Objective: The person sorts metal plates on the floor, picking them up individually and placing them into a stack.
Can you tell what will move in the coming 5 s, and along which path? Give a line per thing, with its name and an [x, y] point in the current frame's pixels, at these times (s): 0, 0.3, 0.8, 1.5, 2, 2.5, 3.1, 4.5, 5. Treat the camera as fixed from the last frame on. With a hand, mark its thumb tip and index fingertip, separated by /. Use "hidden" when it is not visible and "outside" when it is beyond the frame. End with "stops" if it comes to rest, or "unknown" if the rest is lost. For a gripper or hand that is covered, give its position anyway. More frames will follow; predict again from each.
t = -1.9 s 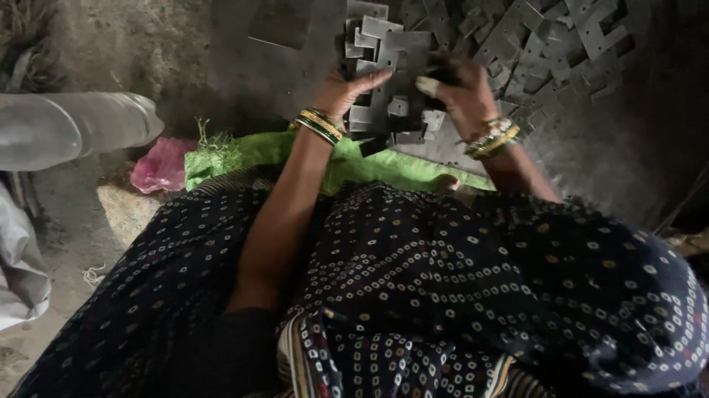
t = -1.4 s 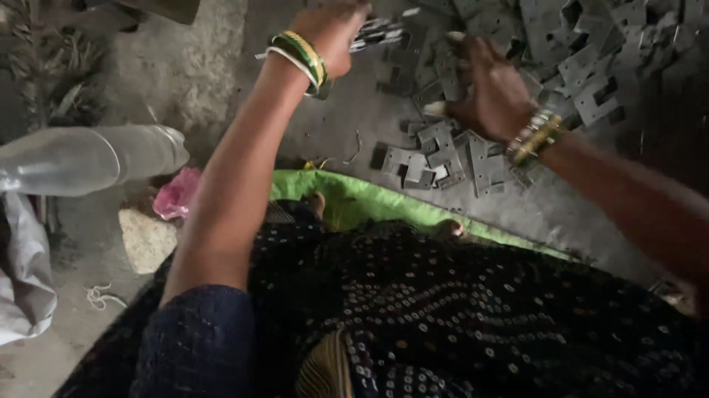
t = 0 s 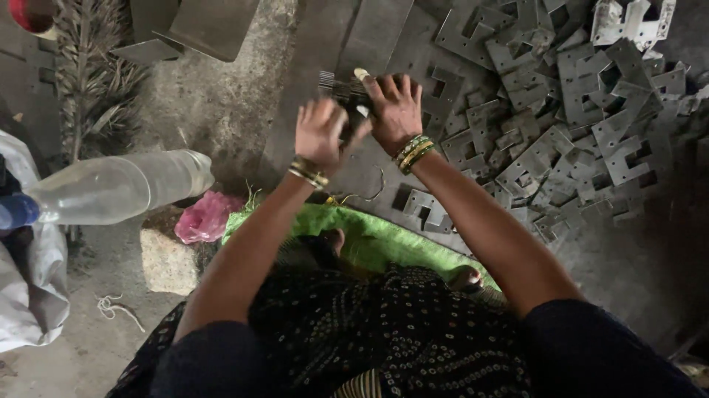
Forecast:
left hand: [354, 129]/[338, 113] [347, 151]/[347, 136] [357, 161]/[340, 151] [426, 227]/[439, 203] [433, 221]/[432, 189] [431, 209]/[421, 203] [476, 243]/[457, 200] unknown

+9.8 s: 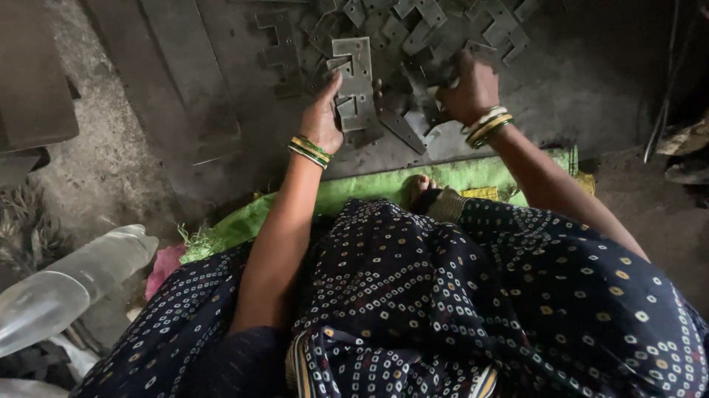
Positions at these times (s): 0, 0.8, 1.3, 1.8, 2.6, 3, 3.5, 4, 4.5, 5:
stack of notched metal plates: [352, 88] [355, 98] [343, 99] [346, 93] [336, 93] [348, 87] [346, 81] [348, 90] [351, 85] [346, 90]
left hand: [334, 77]/[347, 73] [306, 74]/[343, 72] [288, 78]/[324, 73] [288, 76]/[317, 74] [287, 77]/[322, 67] [293, 70]/[319, 68] [299, 68]/[327, 53] [328, 84]/[343, 78] [335, 82]/[337, 70] [319, 68]/[327, 56]
right hand: [432, 90]/[447, 63] [442, 59]/[449, 48] [403, 64]/[430, 15] [403, 84]/[409, 36] [405, 78]/[415, 41] [432, 27]/outside [418, 36]/outside unknown

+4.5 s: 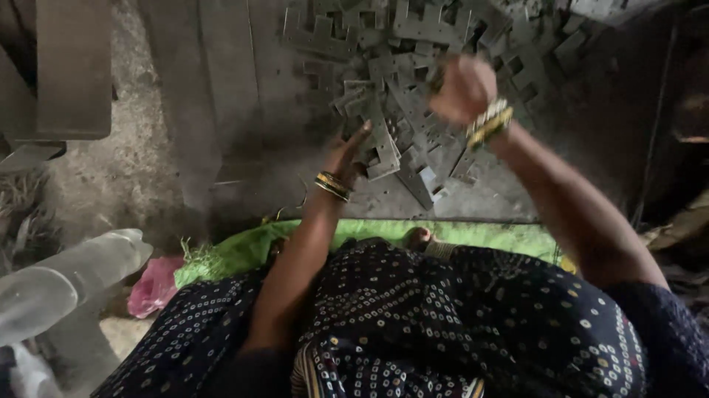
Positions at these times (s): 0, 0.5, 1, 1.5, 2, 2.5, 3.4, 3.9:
stack of notched metal plates: [371, 133] [366, 136] [372, 127] [366, 131] [356, 130] [359, 133] [366, 137] [367, 138]
left hand: [360, 128]/[360, 118] [348, 114]/[353, 106] [348, 109]/[352, 105] [350, 113]/[348, 108] [337, 115]/[351, 110] [347, 119]/[355, 112] [367, 128]/[372, 129] [366, 123]/[371, 121]
right hand: [427, 99]/[436, 68] [432, 43]/[424, 11] [428, 70]/[429, 42] [435, 71]/[444, 35] [417, 75]/[413, 45] [412, 111]/[422, 71] [466, 14]/outside [501, 55]/[504, 43]

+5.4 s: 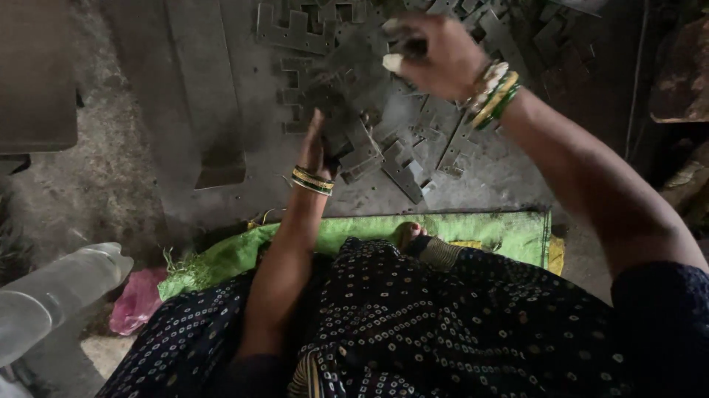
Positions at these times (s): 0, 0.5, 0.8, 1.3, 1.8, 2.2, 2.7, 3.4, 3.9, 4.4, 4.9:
stack of notched metal plates: [349, 138] [350, 140] [349, 134] [350, 139] [356, 151] [359, 150] [364, 156] [377, 148] [435, 163] [439, 181] [424, 176]
notched metal hinge plate: hidden hidden hidden hidden hidden [521, 185] [521, 185] [439, 146] hidden hidden hidden
left hand: [317, 111]/[338, 105] [332, 120]/[343, 114] [332, 114]/[347, 110] [338, 122]/[362, 121] [330, 129]/[350, 125] [339, 135]/[347, 125] [340, 132]/[360, 130] [370, 143]/[377, 140] [410, 181]/[412, 169] [414, 200]/[414, 175] [392, 151]/[407, 137]
right hand: [405, 61]/[401, 29] [467, 69]/[474, 56] [507, 138]/[509, 111] [460, 137]/[434, 138] [416, 159]/[430, 140] [444, 154]/[443, 148] [518, 140]/[523, 104] [462, 157]/[468, 135] [429, 192]/[472, 141] [435, 196]/[451, 165] [440, 192]/[467, 155]

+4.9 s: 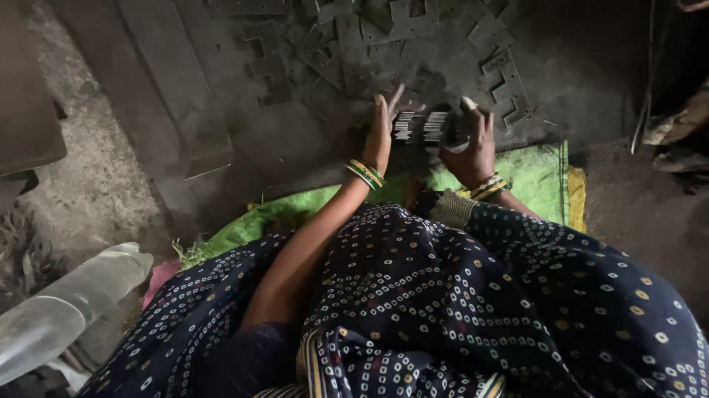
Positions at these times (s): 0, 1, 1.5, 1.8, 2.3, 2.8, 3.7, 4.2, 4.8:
stack of notched metal plates: [421, 126] [446, 123] outside outside outside outside hidden hidden hidden
notched metal hinge plate: hidden hidden [175, 51] [175, 51] [175, 51] [175, 51] [175, 51] [175, 51] [210, 74]
left hand: [385, 102]/[401, 84] [421, 127]/[432, 101] [258, 37]/outside outside outside outside [274, 73]/[275, 69] [293, 67]/[249, 49] [281, 59]/[267, 65]
right hand: [442, 142]/[468, 96] [440, 142]/[476, 92] [447, 146]/[473, 105] [448, 141]/[465, 110] [441, 74]/[439, 43] outside [375, 50]/[354, 36] [427, 10]/[427, 9] [391, 55]/[386, 32]

